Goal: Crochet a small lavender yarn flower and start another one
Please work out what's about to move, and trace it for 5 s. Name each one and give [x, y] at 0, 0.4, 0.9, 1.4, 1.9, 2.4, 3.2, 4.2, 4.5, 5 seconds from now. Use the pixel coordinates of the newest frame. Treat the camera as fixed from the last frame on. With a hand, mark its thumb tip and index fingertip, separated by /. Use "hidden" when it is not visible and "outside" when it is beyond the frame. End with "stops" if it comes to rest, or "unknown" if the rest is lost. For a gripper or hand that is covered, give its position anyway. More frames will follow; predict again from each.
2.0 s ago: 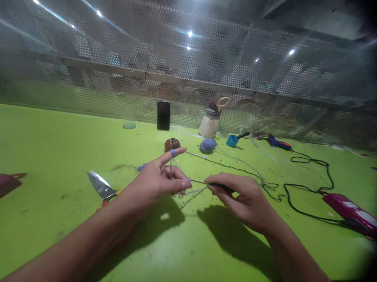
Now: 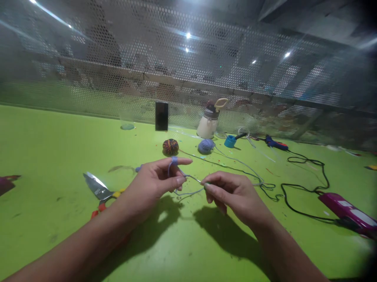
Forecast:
green-handled crochet hook: [207, 187] [203, 186] [203, 187] [203, 185] [203, 187] [202, 189] [202, 191] [199, 190] stops
left hand: [188, 178]/[190, 162] [194, 187]/[195, 165] [196, 194]/[199, 169] [194, 189]/[198, 170] [192, 182]/[195, 173] [192, 188]/[196, 166] [193, 188]/[197, 167] [189, 181]/[193, 160] [197, 182]/[194, 163] [196, 187]/[196, 166]
right hand: [205, 187]/[202, 188] [200, 185]/[194, 179] [198, 191]/[185, 179] [199, 188]/[188, 178] [198, 188]/[186, 177] [196, 190]/[185, 179] [195, 193]/[185, 180] [194, 186]/[188, 175] [193, 187]/[186, 177] [195, 190]/[187, 180]

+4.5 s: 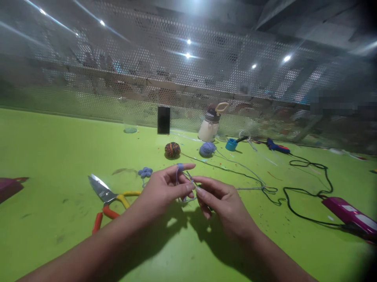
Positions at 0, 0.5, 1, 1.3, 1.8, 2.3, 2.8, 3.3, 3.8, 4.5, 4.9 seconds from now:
left hand: [199, 185]/[196, 165] [198, 189]/[198, 169] [197, 190]/[199, 170] [196, 191]/[198, 169] [196, 192]/[200, 171] [195, 194]/[199, 172] [193, 193]/[197, 173] stops
right hand: [196, 190]/[188, 179] [197, 192]/[189, 182] [196, 194]/[189, 182] [197, 195]/[187, 181] [199, 196]/[189, 181] [199, 196]/[188, 182] [197, 194]/[187, 181] stops

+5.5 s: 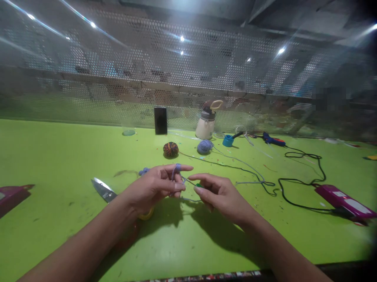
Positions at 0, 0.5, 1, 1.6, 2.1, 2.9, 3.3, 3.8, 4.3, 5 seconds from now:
lavender working yarn with stitches: [183, 181] [183, 182] [181, 182] [184, 184] [185, 189] [189, 178] [188, 180] [186, 179] [184, 180] [183, 185]
left hand: [187, 188]/[193, 169] [183, 189]/[192, 167] [179, 188]/[188, 173] [185, 192]/[179, 185] [189, 198]/[177, 154] [189, 182]/[179, 155] [191, 183]/[178, 153] [189, 180]/[179, 153] [184, 182]/[179, 155] [185, 184]/[181, 157]
right hand: [195, 189]/[187, 180] [199, 190]/[191, 186] [200, 192]/[192, 188] [195, 190]/[188, 189] [191, 195]/[181, 182] [195, 185]/[189, 174] [195, 186]/[188, 173] [196, 187]/[187, 175] [200, 191]/[186, 179] [207, 197]/[185, 185]

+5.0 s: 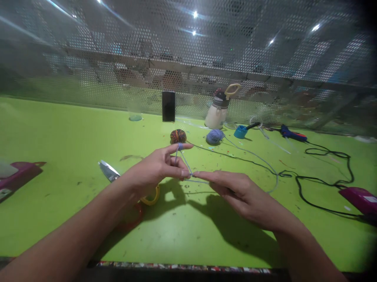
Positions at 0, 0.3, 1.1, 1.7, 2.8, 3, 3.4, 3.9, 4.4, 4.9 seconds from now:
green-handled crochet hook: [214, 183] [215, 183] [216, 183] [213, 182] [208, 182] [208, 180] [206, 179] [206, 179] [208, 179] [212, 179]
lavender working yarn with stitches: [191, 175] [191, 175] [192, 175] [192, 173] [194, 171] [194, 169] [193, 166] [194, 168] [193, 170] [193, 172]
left hand: [194, 174]/[190, 145] [194, 175]/[191, 145] [195, 177]/[193, 146] [196, 177]/[193, 141] [197, 178]/[190, 146] [197, 171]/[191, 141] [198, 171]/[189, 139] [201, 172]/[189, 141] [197, 176]/[188, 141] [196, 177]/[187, 140]
right hand: [218, 189]/[194, 175] [217, 190]/[193, 176] [218, 190]/[194, 175] [208, 185]/[195, 170] [204, 181]/[193, 164] [202, 180]/[193, 163] [201, 180]/[192, 163] [200, 179]/[192, 162] [205, 182]/[192, 167] [208, 183]/[194, 170]

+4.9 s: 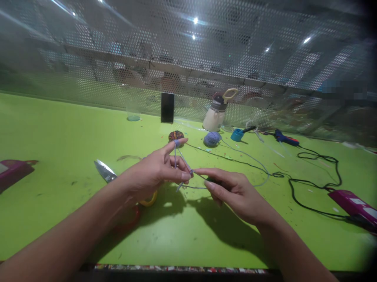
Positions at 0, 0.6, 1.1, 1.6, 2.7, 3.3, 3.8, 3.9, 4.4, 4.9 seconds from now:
green-handled crochet hook: [210, 180] [212, 181] [213, 183] [204, 183] [205, 172] [206, 176] [213, 174] [213, 174] [213, 177] [212, 178]
lavender working yarn with stitches: [191, 173] [190, 173] [189, 173] [190, 177] [194, 164] [193, 167] [193, 170] [193, 170] [194, 171] [193, 174]
left hand: [194, 178]/[186, 141] [193, 177]/[186, 142] [189, 175]/[187, 144] [194, 182]/[195, 152] [197, 168]/[186, 137] [193, 170]/[187, 133] [197, 174]/[186, 145] [198, 175]/[186, 146] [197, 173]/[188, 147] [195, 178]/[188, 147]
right hand: [206, 184]/[192, 171] [209, 184]/[196, 177] [210, 187]/[196, 179] [199, 182]/[188, 167] [199, 170]/[193, 156] [200, 174]/[191, 161] [209, 177]/[195, 164] [209, 177]/[195, 163] [208, 181]/[194, 163] [209, 182]/[195, 165]

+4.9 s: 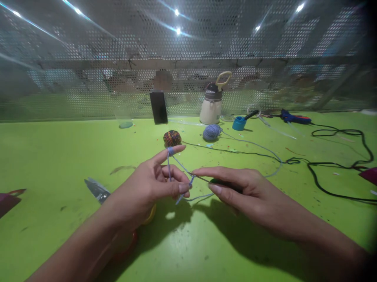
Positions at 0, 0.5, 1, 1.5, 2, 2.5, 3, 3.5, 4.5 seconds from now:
lavender working yarn with stitches: [191, 180] [190, 180] [192, 178] [191, 178] [191, 178] [191, 180] [196, 169] [193, 173] [190, 178]
left hand: [193, 186]/[183, 147] [191, 185]/[185, 150] [193, 184]/[185, 149] [192, 183]/[184, 148] [193, 181]/[185, 146] [191, 183]/[185, 142] [194, 177]/[182, 141] [194, 180]/[188, 152] [189, 178]/[189, 154]
right hand: [211, 188]/[191, 170] [211, 189]/[192, 174] [209, 188]/[193, 174] [210, 187]/[194, 175] [210, 188]/[193, 175] [205, 187]/[190, 174] [206, 179]/[196, 162] [208, 182]/[193, 163] [214, 190]/[194, 180]

